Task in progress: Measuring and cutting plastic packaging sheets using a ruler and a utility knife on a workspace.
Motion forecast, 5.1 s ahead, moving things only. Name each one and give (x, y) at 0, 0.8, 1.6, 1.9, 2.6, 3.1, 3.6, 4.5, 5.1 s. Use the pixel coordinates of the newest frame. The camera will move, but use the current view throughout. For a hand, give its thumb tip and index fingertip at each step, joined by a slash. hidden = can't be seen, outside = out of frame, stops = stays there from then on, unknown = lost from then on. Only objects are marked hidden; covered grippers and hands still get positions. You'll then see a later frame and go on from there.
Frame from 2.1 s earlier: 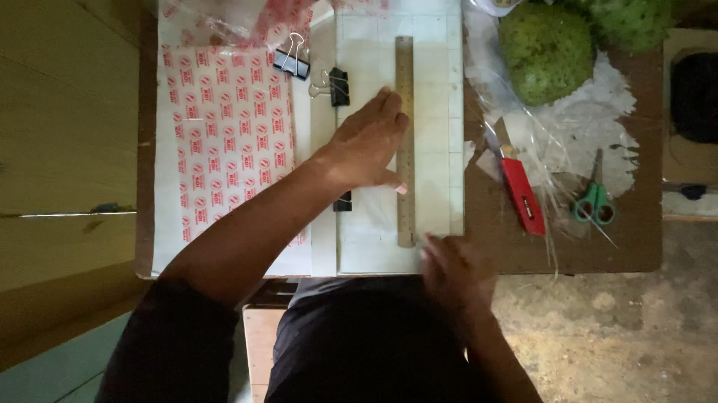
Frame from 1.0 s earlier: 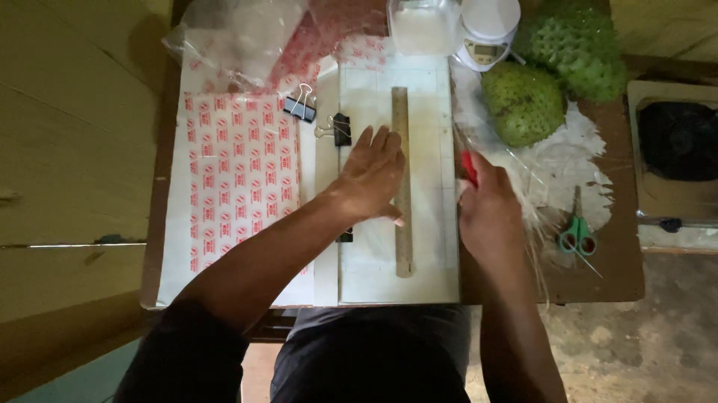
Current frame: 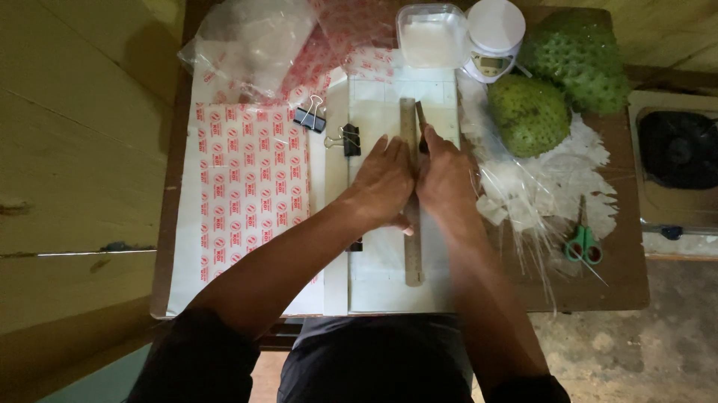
red utility knife: (425, 143) (425, 182) (428, 266) (428, 292) (443, 329) (435, 158) (425, 140) (426, 198) (435, 311)
right hand: (426, 161)/(424, 127) (430, 202)/(426, 167) (435, 300)/(435, 260) (440, 335)/(437, 292) (442, 354)/(450, 316) (431, 180)/(435, 146) (426, 165)/(425, 127) (428, 224)/(424, 189) (438, 334)/(436, 313)

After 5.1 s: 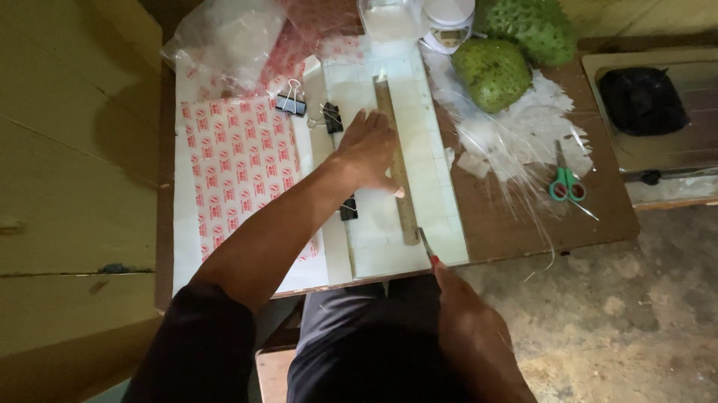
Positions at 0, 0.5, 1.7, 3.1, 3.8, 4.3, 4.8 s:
red utility knife: (438, 269) (455, 254) (400, 110) (502, 169) (492, 161) (499, 169) (499, 169)
left hand: (402, 199)/(388, 138) (402, 199)/(385, 143) (401, 194)/(384, 142) (400, 198)/(383, 134) (323, 108)/(307, 104) (322, 108)/(317, 121) (338, 104)/(334, 113)
right hand: (443, 282)/(438, 269) (460, 280)/(458, 244) (408, 124)/(399, 97) (498, 200)/(497, 156) (485, 171)/(488, 143) (385, 214)/(388, 188) (342, 222)/(336, 185)

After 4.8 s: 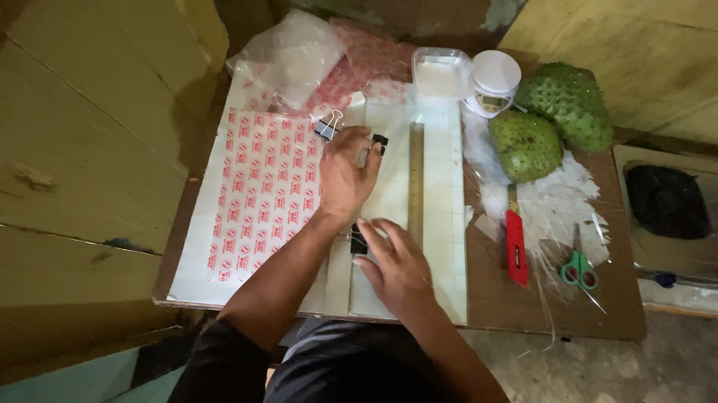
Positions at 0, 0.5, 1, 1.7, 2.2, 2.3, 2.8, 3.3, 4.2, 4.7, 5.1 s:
metal ruler: (416, 206) (413, 202) (382, 204) (354, 204) stops
clear plastic sheet stack with two binder clips: (389, 198) (387, 199) (358, 202) (311, 198) (299, 195) stops
black binder clip: (326, 129) (326, 129) (326, 129) (326, 129) (326, 129) (326, 129) (338, 136) (355, 108) (480, 244) (502, 250) (487, 233)
left hand: (377, 145)/(371, 152) (364, 143)/(363, 153) (332, 154)/(332, 164) (261, 151)/(271, 154) (280, 118)/(279, 109) (293, 109)/(303, 124) (314, 118)/(327, 113) (337, 94)/(338, 98) (463, 239)/(459, 239) (444, 199)/(452, 188) (438, 243)/(437, 236)
right hand: (355, 256)/(358, 220) (410, 253)/(433, 229) (369, 287)/(378, 259) (335, 291)/(332, 248) (402, 277)/(401, 255) (411, 277)/(408, 256) (416, 276)/(414, 261) (424, 277)/(422, 262) (480, 248)/(484, 228) (495, 248)/(502, 241) (484, 229)/(485, 229)

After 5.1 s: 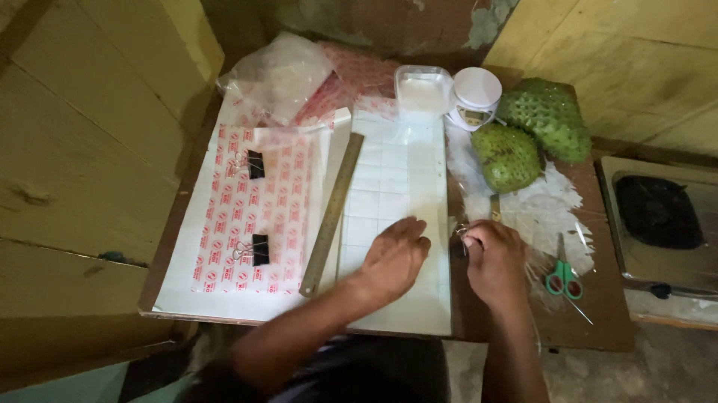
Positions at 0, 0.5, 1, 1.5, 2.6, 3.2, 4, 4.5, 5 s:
bundle of translucent plastic strips: (427, 210) (427, 210) (426, 203) (430, 209) (372, 184) (377, 190) (409, 216) (404, 222) (402, 223)
left hand: (422, 253)/(422, 247) (425, 253)/(424, 240) (420, 254)/(422, 238) (421, 256)/(425, 239) (379, 168)/(392, 160) (375, 156)/(382, 152) (419, 177)/(421, 179) (421, 182)/(419, 181) (423, 182)/(421, 181)
right hand: (467, 239)/(468, 240) (446, 182)/(441, 164) (424, 163)/(422, 143) (425, 167)/(423, 151) (397, 235)/(404, 197) (411, 261)/(408, 239) (415, 166)/(405, 136) (394, 164)/(385, 143) (397, 165)/(388, 131)

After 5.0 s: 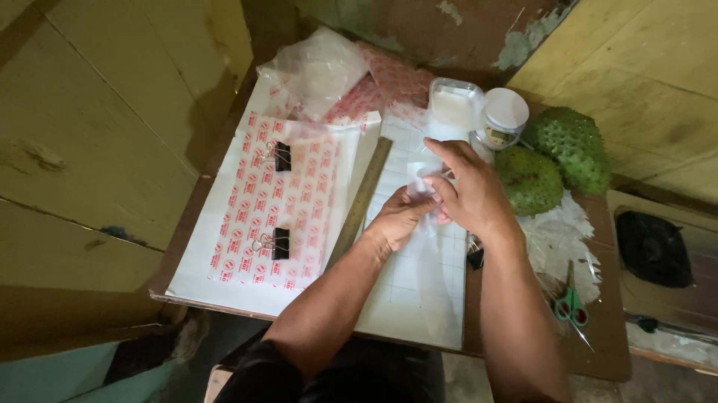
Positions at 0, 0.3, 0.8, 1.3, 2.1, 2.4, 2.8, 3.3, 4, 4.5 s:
black binder clip: (476, 257) (476, 257) (479, 256) (491, 253) (482, 240) (479, 233) (476, 250) (468, 256) (471, 282) (464, 281)
bundle of translucent plastic strips: (429, 234) (429, 234) (417, 213) (399, 193) (439, 175) (474, 216) (389, 199) (372, 199) stops
left hand: (452, 195)/(449, 194) (449, 197)/(446, 197) (429, 184)/(433, 179) (400, 165)/(406, 159) (467, 179)/(485, 170) (459, 173)/(478, 158) (355, 147)/(365, 131) (332, 147)/(334, 134) (319, 142)/(325, 128) (312, 138)/(320, 127)
right hand: (431, 176)/(427, 142) (434, 180)/(427, 149) (488, 248)/(493, 238) (485, 255)/(491, 253) (487, 253)/(504, 230) (484, 259)/(479, 244) (482, 272)/(470, 257) (473, 276)/(469, 272) (491, 290)/(483, 284) (486, 289)/(477, 279)

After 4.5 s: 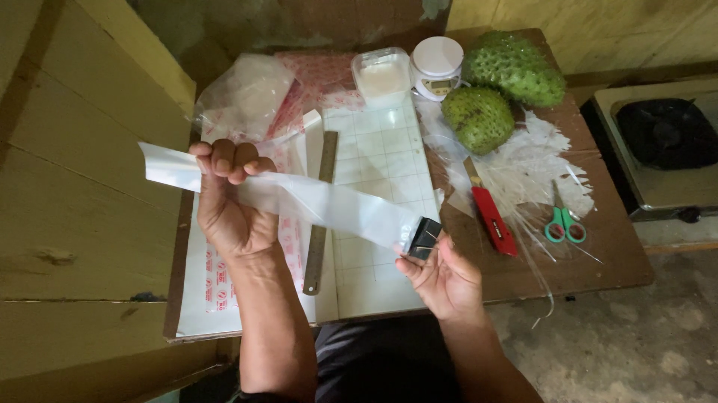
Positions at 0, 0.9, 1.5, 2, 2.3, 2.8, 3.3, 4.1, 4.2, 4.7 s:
black binder clip: (423, 238) (414, 236) (413, 235) (412, 231) (442, 211) (516, 145) (321, 208) (292, 241) (295, 241) (305, 261)
bundle of translucent plastic strips: (289, 196) (283, 197) (284, 198) (288, 196) (313, 188) (460, 219) (332, 235) (331, 252) (333, 252) (344, 264)
left hand: (205, 163)/(204, 152) (214, 169)/(210, 156) (217, 168)/(215, 157) (221, 166)/(223, 155) (241, 172)/(242, 147) (330, 226)/(330, 191) (337, 223)/(316, 186) (305, 244)/(287, 229) (306, 248)/(289, 233) (321, 270)/(303, 249)
right hand: (447, 238)/(433, 232) (436, 237)/(431, 241) (433, 236)/(429, 239) (429, 235)/(423, 233) (456, 213)/(461, 198) (508, 169)/(531, 95) (321, 224)/(288, 188) (308, 213)/(300, 211) (314, 209)/(303, 209) (331, 201)/(323, 200)

